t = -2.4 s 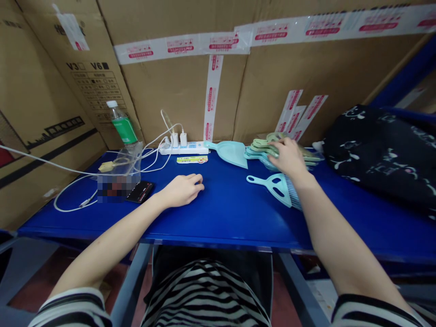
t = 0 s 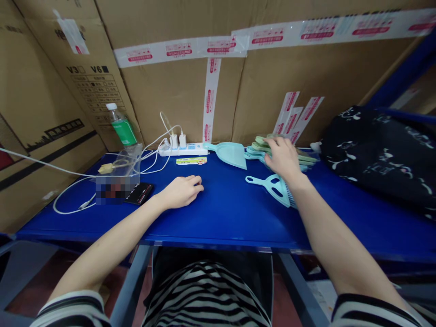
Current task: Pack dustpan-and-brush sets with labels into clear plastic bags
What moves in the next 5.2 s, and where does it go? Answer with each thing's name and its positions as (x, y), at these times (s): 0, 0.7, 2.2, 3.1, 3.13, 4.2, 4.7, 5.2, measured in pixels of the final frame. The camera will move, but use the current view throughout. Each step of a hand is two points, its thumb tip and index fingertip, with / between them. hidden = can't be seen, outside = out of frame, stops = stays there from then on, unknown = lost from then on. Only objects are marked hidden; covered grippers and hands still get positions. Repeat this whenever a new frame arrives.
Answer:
light blue dustpan: (231, 154) (231, 154) (232, 162) (229, 175) (229, 175) (235, 198) (242, 199) (245, 199)
light blue hand brush: (279, 189) (279, 189) (267, 191) (256, 197) (255, 197) (243, 197) (239, 197) (237, 200)
left hand: (197, 191)/(199, 192) (198, 191)/(199, 192) (198, 191)/(199, 192) (196, 192)/(216, 186) (196, 192)/(215, 186) (201, 195)/(214, 193) (204, 190)/(208, 184) (206, 191)/(212, 187)
right hand: (265, 153)/(258, 141) (261, 150)/(255, 147) (236, 177)/(242, 177) (216, 192)/(221, 190) (215, 190)/(219, 189) (217, 172)/(207, 175) stops

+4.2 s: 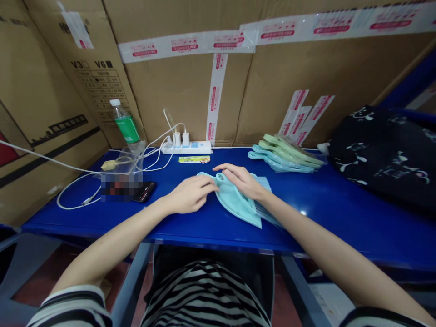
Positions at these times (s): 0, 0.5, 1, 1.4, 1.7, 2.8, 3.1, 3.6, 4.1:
light blue dustpan: (238, 198) (245, 199) (248, 200) (248, 199) (243, 196) (235, 195) (236, 196) (231, 197) (229, 197)
light blue hand brush: (247, 197) (242, 197) (241, 200) (237, 196) (234, 195) (227, 194) (227, 194) (222, 194) (221, 194)
left hand: (203, 194)/(217, 193) (207, 190)/(211, 183) (208, 190)/(214, 186) (207, 190)/(207, 188) (203, 189)/(203, 187) stops
right hand: (220, 171)/(210, 174) (220, 170)/(210, 172) (221, 171)/(213, 172) (229, 182)/(232, 180) (229, 184)/(231, 178) (234, 180)/(232, 182) (234, 180)/(232, 183) (237, 181)/(237, 185) (241, 179)/(240, 182)

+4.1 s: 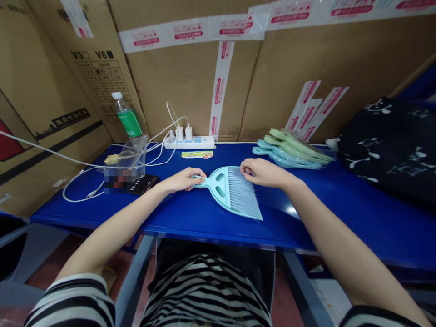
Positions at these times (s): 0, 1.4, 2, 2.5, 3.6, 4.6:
right hand: (245, 174)/(244, 177) (235, 174)/(237, 179) (228, 191)/(232, 180) (228, 195)/(231, 180) (243, 171)/(239, 175) (236, 175)/(236, 179)

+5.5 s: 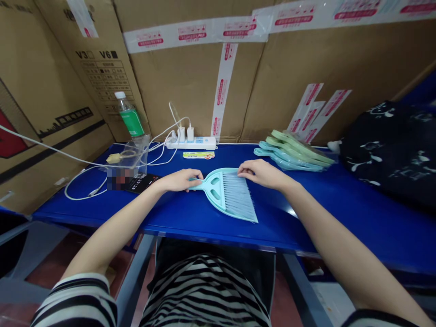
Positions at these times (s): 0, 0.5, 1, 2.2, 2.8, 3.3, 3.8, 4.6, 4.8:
yellow-green paper label: (199, 154) (199, 154) (199, 154) (199, 155) (198, 158) (199, 160) (200, 162) (211, 158) (211, 182)
left hand: (201, 183)/(200, 186) (201, 183)/(200, 186) (201, 183)/(200, 187) (190, 164)/(193, 166) (194, 168)/(198, 164) (193, 168)/(200, 164) (191, 167)/(197, 162) (192, 160)/(199, 162) (204, 170)/(209, 175)
right hand: (238, 175)/(239, 179) (243, 171)/(244, 175) (236, 177)/(235, 180) (237, 173)/(235, 177) (236, 175)/(235, 179) (234, 177)/(232, 180) (234, 175)/(228, 178) (234, 177)/(233, 179) (235, 176)/(235, 180)

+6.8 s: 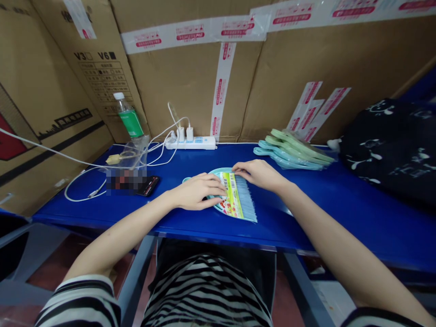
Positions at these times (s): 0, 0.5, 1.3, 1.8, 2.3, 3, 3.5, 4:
left hand: (222, 201)/(228, 200) (222, 203)/(230, 199) (223, 203)/(231, 199) (224, 203)/(232, 199) (188, 170)/(199, 169) (211, 187)/(208, 179) stops
right hand: (236, 173)/(230, 174) (239, 171)/(232, 174) (241, 173)/(235, 176) (241, 170)/(238, 175) (244, 168)/(240, 174) (231, 181)/(231, 175) (234, 174)/(230, 171) (232, 193)/(228, 179)

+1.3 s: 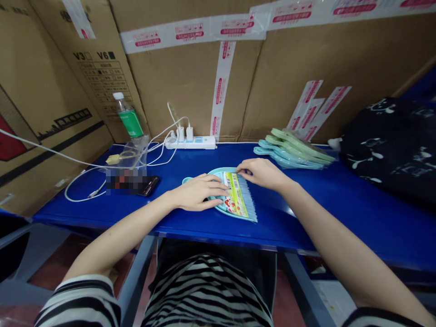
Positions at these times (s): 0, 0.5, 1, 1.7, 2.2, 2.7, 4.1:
left hand: (223, 203)/(231, 199) (224, 203)/(232, 199) (188, 170)/(199, 169) (211, 186)/(208, 179) stops
right hand: (241, 172)/(235, 176) (241, 169)/(238, 175) (244, 168)/(241, 174) (231, 180)/(231, 175) (235, 174)/(230, 171) (232, 193)/(228, 178) (235, 195)/(227, 179)

